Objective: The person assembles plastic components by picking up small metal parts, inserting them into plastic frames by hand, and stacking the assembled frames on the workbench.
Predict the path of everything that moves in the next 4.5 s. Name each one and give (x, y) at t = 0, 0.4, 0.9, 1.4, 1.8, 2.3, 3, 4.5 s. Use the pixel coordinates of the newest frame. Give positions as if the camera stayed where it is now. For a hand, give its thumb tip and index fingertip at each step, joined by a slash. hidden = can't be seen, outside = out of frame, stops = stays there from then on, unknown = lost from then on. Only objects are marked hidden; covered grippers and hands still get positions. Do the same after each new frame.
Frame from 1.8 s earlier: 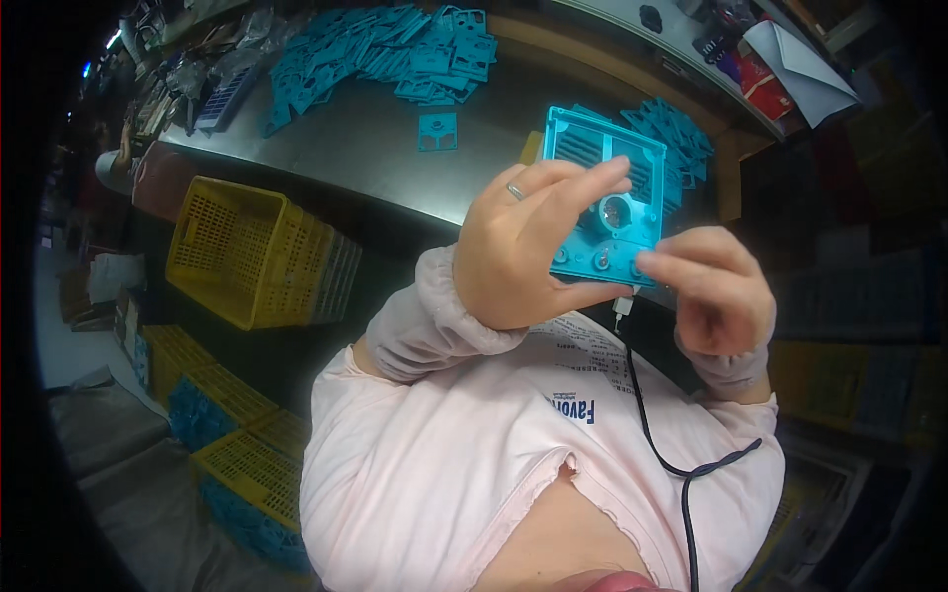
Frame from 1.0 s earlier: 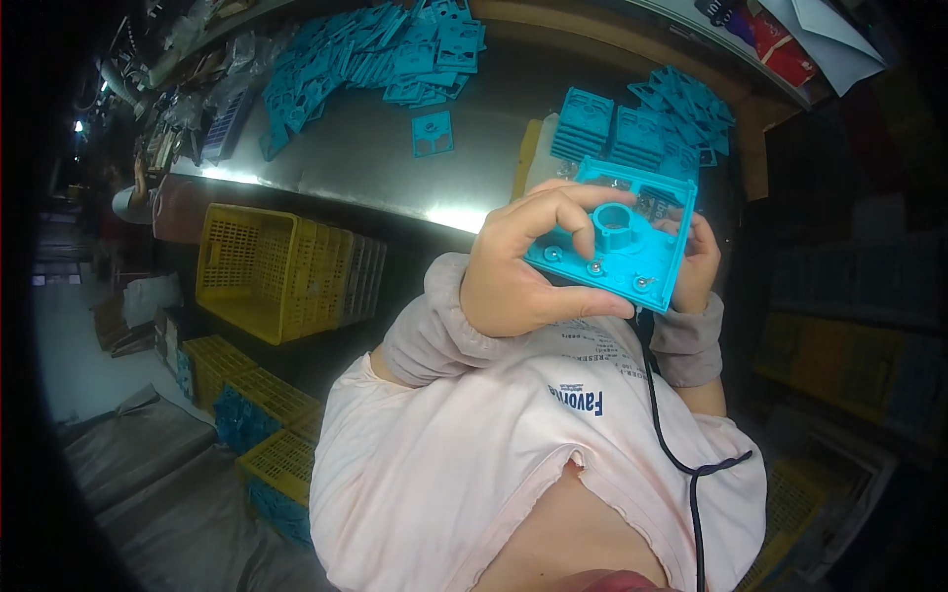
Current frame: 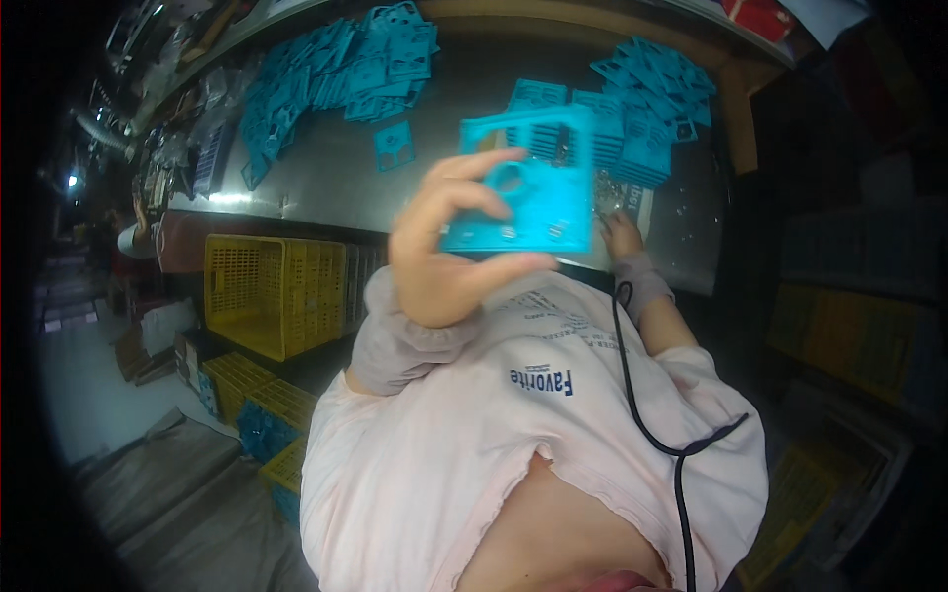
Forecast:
turquoise plastic frame: (521, 181) (415, 199) (405, 220) (397, 231) (401, 232) (405, 227) (462, 185) (582, 173)
left hand: (548, 264)/(505, 216) (437, 237)/(397, 213) (428, 254)/(391, 236) (422, 264)/(387, 247) (427, 265)/(392, 248) (433, 260)/(400, 243) (513, 241)/(487, 180) (573, 249)/(571, 163)
right hand: (603, 231)/(602, 218) (612, 223)/(615, 219) (570, 215)/(569, 209) (569, 214)/(574, 206) (569, 213)/(578, 205) (575, 210)/(581, 201) (533, 232)/(537, 203) (593, 202)/(620, 175)

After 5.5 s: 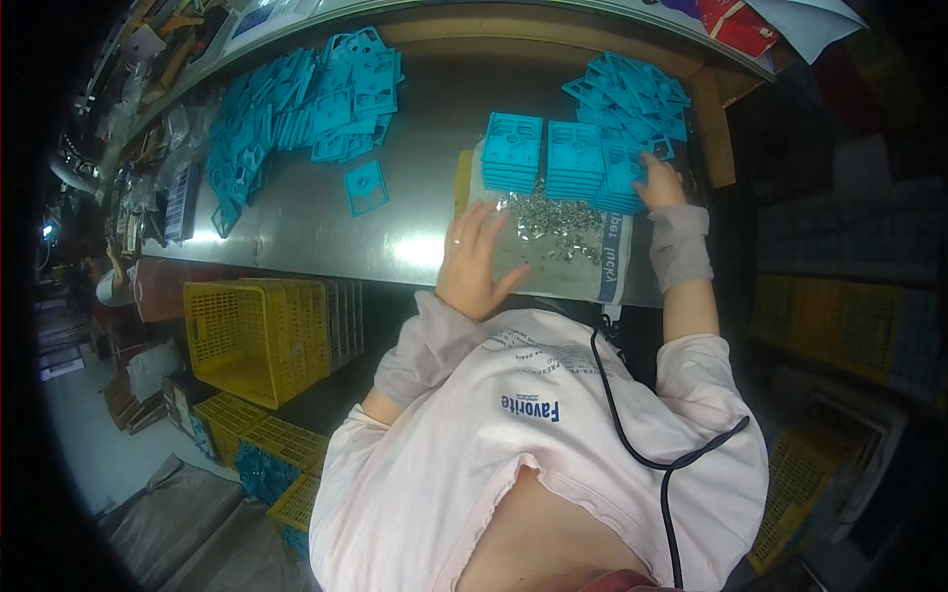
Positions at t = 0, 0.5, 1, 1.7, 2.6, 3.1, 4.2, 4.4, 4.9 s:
turquoise plastic frame: (366, 186) (365, 189) (407, 226) (474, 242) (476, 243) (476, 243) (491, 247) (493, 246) (494, 261)
left hand: (520, 266)/(504, 210) (376, 200)/(363, 185) (405, 227)/(396, 228) (477, 245)/(469, 236) (534, 254)/(534, 250) (547, 280)/(550, 272) (498, 265)/(506, 253) (504, 274)/(501, 243) (511, 296)/(511, 255)
right hand: (635, 181)/(641, 157) (667, 247)/(678, 230) (626, 270)/(629, 259) (603, 258)/(606, 252) (583, 269)/(596, 254) (560, 279)/(570, 255) (565, 280)/(578, 262) (543, 274)/(552, 256) (535, 282)/(544, 268)

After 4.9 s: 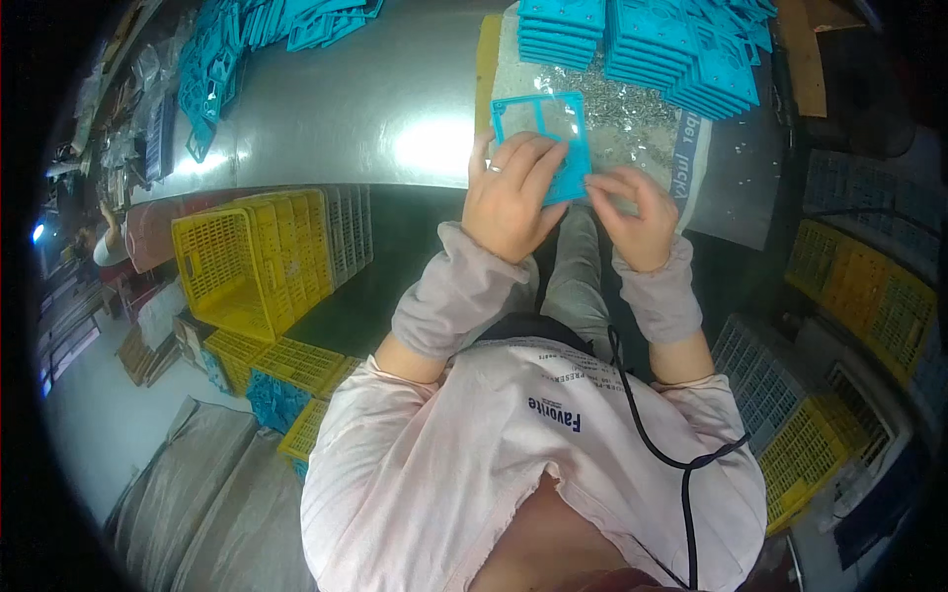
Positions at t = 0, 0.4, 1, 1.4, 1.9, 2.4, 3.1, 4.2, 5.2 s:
turquoise plastic frame: (542, 149) (538, 149) (514, 120) (512, 119) (512, 119) (512, 119) (513, 123) (548, 172) (517, 121)
small metal part: hidden hidden hidden hidden hidden (629, 188) (602, 178) hidden hidden
left hand: (559, 202)/(566, 145) (555, 197)/(557, 143) (551, 152)/(548, 133) (572, 136)/(569, 130) (606, 167)/(607, 160) (616, 194)/(619, 180) (532, 160)/(524, 116) (572, 224)/(547, 136) (540, 154)/(528, 119)
right hand: (594, 186)/(610, 168) (601, 205)/(592, 182) (660, 163)/(664, 161) (664, 163)/(669, 165) (654, 172)/(651, 167) (637, 192)/(650, 164) (607, 183)/(629, 159) (611, 233)/(606, 210) (658, 163)/(663, 162)

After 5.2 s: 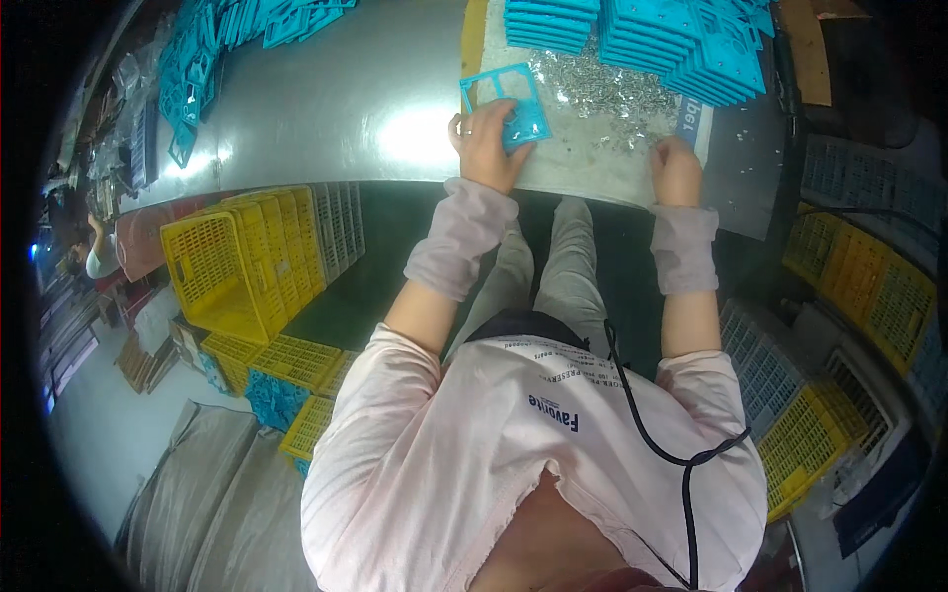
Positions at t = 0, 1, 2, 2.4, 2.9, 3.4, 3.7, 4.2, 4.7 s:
turquoise plastic frame: (505, 110) (506, 107) (506, 107) (506, 107) (531, 83) (512, 81) outside hidden (818, 549)
small metal part: hidden (638, 158) (629, 189) (627, 197) hidden hidden hidden hidden hidden
left hand: (531, 143)/(517, 107) (617, 156)/(619, 148) (610, 185)/(620, 181) (608, 192)/(621, 184) (546, 115)/(550, 91) (540, 116)/(523, 65) (509, 111)/outside unknown
right hand: (655, 150)/(660, 149) (644, 165)/(663, 140) (639, 196)/(671, 174) (637, 214)/(680, 184) (696, 153)/(726, 118) (683, 115)/(711, 80) (733, 112)/(800, 50) unknown

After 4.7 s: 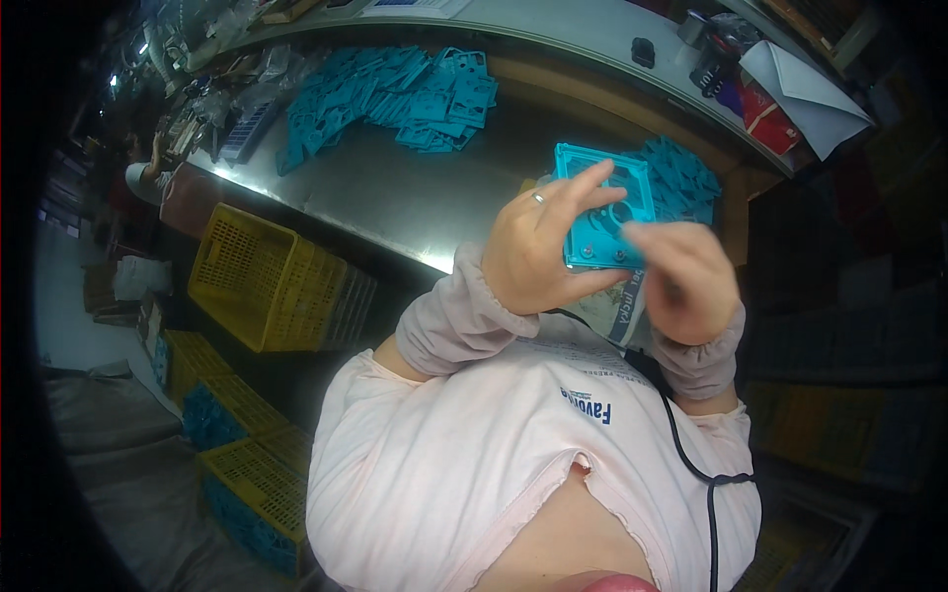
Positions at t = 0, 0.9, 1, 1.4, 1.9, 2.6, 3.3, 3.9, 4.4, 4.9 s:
turquoise plastic frame: (606, 209) (640, 197) (646, 195) (626, 200) (525, 224) (503, 231) (555, 186) (544, 180) (515, 224) (557, 232)
small metal part: hidden hidden hidden hidden hidden hidden (558, 241) (540, 249) (510, 287) hidden
left hand: (617, 267)/(612, 162) (602, 264)/(631, 250) (601, 264)/(631, 249) (587, 258)/(618, 246) (514, 262)/(507, 236) (495, 261)/(483, 237) (536, 236)/(524, 203) (522, 254)/(512, 227) (490, 303)/(474, 289) (524, 308)/(513, 292)
right hand: (653, 263)/(643, 234) (669, 224)/(701, 172) (671, 228)/(708, 177) (654, 219)/(683, 177) (591, 288)/(590, 285) (585, 293)/(587, 292) (568, 250)/(572, 243) (551, 256)/(554, 241) (520, 298)/(525, 288) (551, 310)/(565, 302)

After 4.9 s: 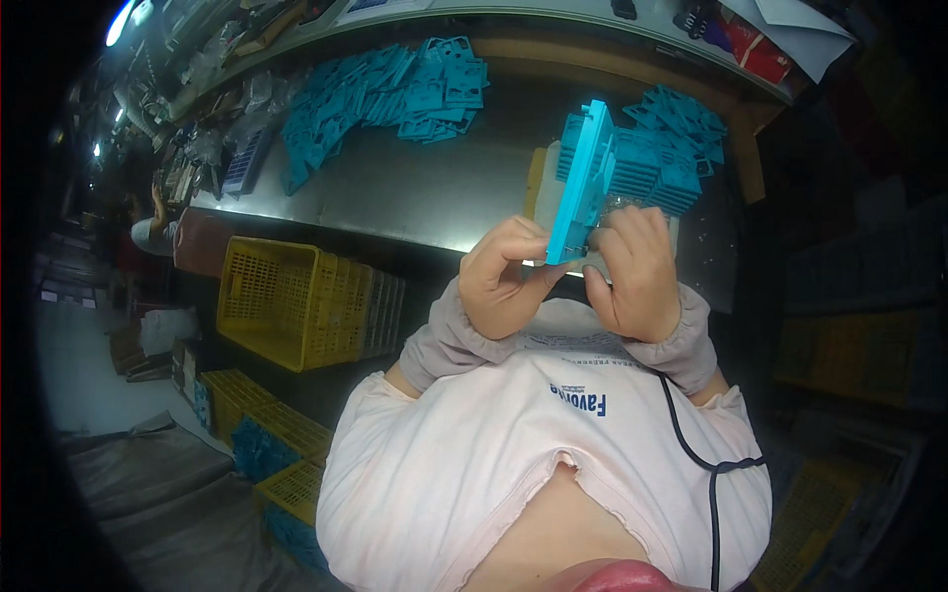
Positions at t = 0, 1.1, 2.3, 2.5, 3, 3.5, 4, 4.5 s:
turquoise plastic frame: (582, 184) (622, 130) (624, 117) (590, 88) (591, 96) (587, 87) (592, 91) (597, 93)
left hand: (566, 265)/(553, 249) (609, 197)/(606, 180) (577, 172)/(583, 161) (566, 152)/(559, 134) (564, 161)/(569, 148) (565, 153)/(558, 132) (574, 161)/(565, 138) (578, 164)/(570, 135)
right hand: (592, 262)/(605, 251) (633, 192)/(642, 194) (609, 164)/(593, 163) (580, 147)/(578, 141) (582, 142)/(572, 136) (586, 140)/(588, 131) (601, 152)/(603, 140) (604, 159)/(608, 148)

